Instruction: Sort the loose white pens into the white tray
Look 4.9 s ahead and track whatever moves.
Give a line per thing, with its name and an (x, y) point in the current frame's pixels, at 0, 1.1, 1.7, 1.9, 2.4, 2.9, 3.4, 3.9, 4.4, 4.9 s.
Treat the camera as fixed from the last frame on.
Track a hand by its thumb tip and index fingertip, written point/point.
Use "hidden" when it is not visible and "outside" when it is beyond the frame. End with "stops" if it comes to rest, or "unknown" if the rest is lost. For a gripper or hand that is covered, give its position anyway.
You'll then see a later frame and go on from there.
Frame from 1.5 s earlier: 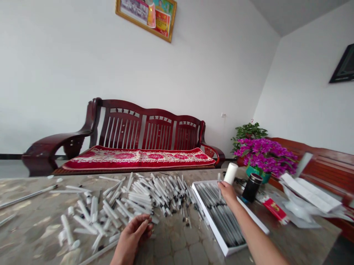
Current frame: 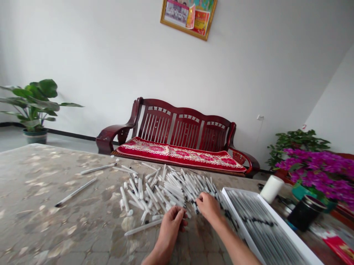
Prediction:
white pen: hidden (171, 204) (169, 208) (168, 208) (171, 206) (178, 210) (175, 206) stops
thin pen refill: hidden (219, 218) (200, 214) (194, 217) (194, 216) (191, 209) hidden hidden hidden hidden
left hand: (187, 207)/(185, 213) (178, 201)/(178, 206) (173, 201)/(173, 205) (173, 201)/(173, 205) (177, 202)/(176, 207) (188, 209)/(185, 214) (181, 206)/(179, 206) (181, 205)/(179, 207) (180, 205)/(178, 205) (183, 206)/(180, 206)
right hand: (200, 198)/(199, 202) (222, 215)/(223, 219) (206, 219)/(205, 222) (201, 224)/(199, 227) (203, 220)/(200, 223) (192, 205)/(189, 193) (219, 222)/(214, 221) (209, 212)/(207, 214) (200, 206)/(197, 205) (194, 209)/(192, 206)

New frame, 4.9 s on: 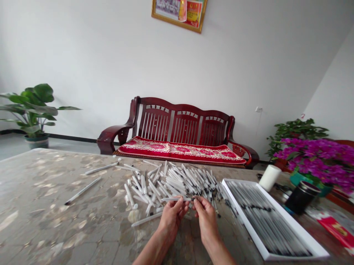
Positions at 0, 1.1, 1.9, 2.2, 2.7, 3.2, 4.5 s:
white pen: (177, 199) (179, 201) (182, 202) (181, 202) (183, 203) (192, 224) (182, 199)
left hand: (184, 198)/(181, 198) (188, 201)/(184, 202) (189, 202)/(185, 203) (189, 202)/(185, 203) (193, 205)/(189, 205) (196, 210)/(197, 222) (183, 197)/(181, 197)
right hand: (195, 200)/(193, 198) (195, 200)/(192, 208) (196, 201)/(193, 211) (196, 201)/(193, 211) (199, 197)/(199, 214) (207, 196)/(202, 201) (199, 205)/(192, 201)

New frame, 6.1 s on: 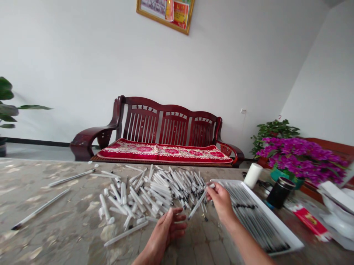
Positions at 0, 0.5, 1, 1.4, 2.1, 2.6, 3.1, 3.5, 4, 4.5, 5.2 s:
white pen: (200, 202) (187, 213) (184, 219) (184, 212) (187, 212) (192, 206) (222, 190) hidden hidden hidden hidden
white pen: hidden hidden hidden hidden hidden hidden hidden hidden hidden (171, 217) (155, 205)
left hand: (174, 208)/(182, 211) (186, 219)/(187, 227) (180, 224)/(183, 230) (179, 220)/(183, 218) (184, 220)/(183, 207) (179, 213)/(179, 205) (169, 206)/(168, 201) (169, 206)/(169, 203) (168, 208)/(171, 207) (166, 221)/(174, 208) (160, 201)/(161, 204)
right hand: (206, 186)/(208, 186) (194, 201)/(189, 203) (188, 207)/(191, 213) (192, 205)/(189, 210) (187, 213)/(186, 213) (192, 206)/(191, 206) (220, 188)/(223, 192) (213, 186)/(211, 188) (182, 193)/(182, 195) (172, 228)/(175, 235) (211, 210)/(208, 209)

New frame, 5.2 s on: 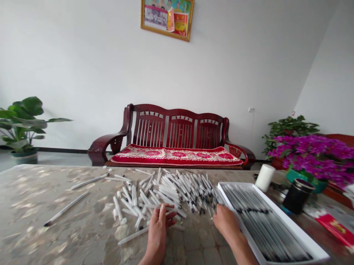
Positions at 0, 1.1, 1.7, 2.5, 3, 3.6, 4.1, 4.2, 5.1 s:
white pen: (163, 207) (155, 206) (152, 207) (151, 207) (159, 206) (168, 210) (156, 204) (157, 204) (166, 208)
thin pen refill: hidden (199, 216) (188, 227) (189, 227) (190, 223) (188, 215) (175, 209) (173, 208) hidden
left hand: (167, 202)/(169, 206) (162, 203)/(159, 208) (159, 202)/(156, 208) (157, 205)/(155, 208) (163, 200)/(161, 206) (177, 208)/(174, 210) (166, 201)/(163, 202) (164, 200)/(161, 202) (175, 206)/(172, 208)
right hand: (219, 214)/(217, 213) (203, 217)/(201, 221) (189, 233)/(193, 233) (190, 232)/(195, 231) (193, 227)/(197, 228) (192, 215)/(196, 218) (175, 210)/(175, 212) (176, 215)/(171, 214) (184, 212)/(183, 211)

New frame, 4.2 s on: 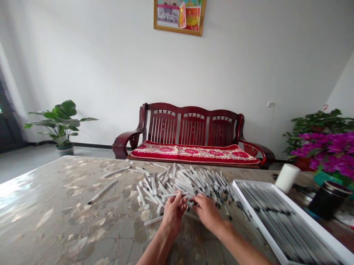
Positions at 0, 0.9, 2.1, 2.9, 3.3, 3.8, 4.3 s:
white pen: (175, 194) (184, 199) (188, 203) (188, 203) (189, 204) (187, 203) (191, 204)
left hand: (182, 192)/(179, 193) (192, 198)/(188, 199) (196, 202)/(193, 203) (197, 203)/(194, 204) (198, 203)/(194, 205) (196, 203)/(193, 205) (201, 207)/(198, 206)
right hand: (192, 206)/(188, 205) (201, 204)/(199, 203) (201, 204)/(201, 209) (201, 203)/(201, 211) (204, 201)/(203, 212) (202, 202)/(201, 212) (206, 199)/(207, 216)

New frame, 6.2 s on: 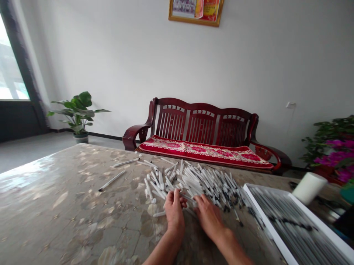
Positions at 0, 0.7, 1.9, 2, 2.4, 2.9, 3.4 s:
white pen: (180, 194) (187, 197) (205, 200) (204, 199) (228, 191) (277, 195) (268, 200)
translucent pen cap: (195, 202) (212, 201) (218, 201) (218, 200) hidden hidden hidden
left hand: (179, 188)/(180, 197) (190, 190)/(189, 195) (202, 200)/(199, 198) (203, 200)/(200, 197) (209, 207)/(205, 203) (210, 210)/(207, 208) (208, 209)/(206, 209)
right hand: (200, 208)/(193, 202) (212, 202)/(213, 201) (212, 200)/(212, 199) (212, 199)/(210, 198) (233, 187)/(230, 190) (273, 182)/(274, 191) (267, 195)/(268, 199)

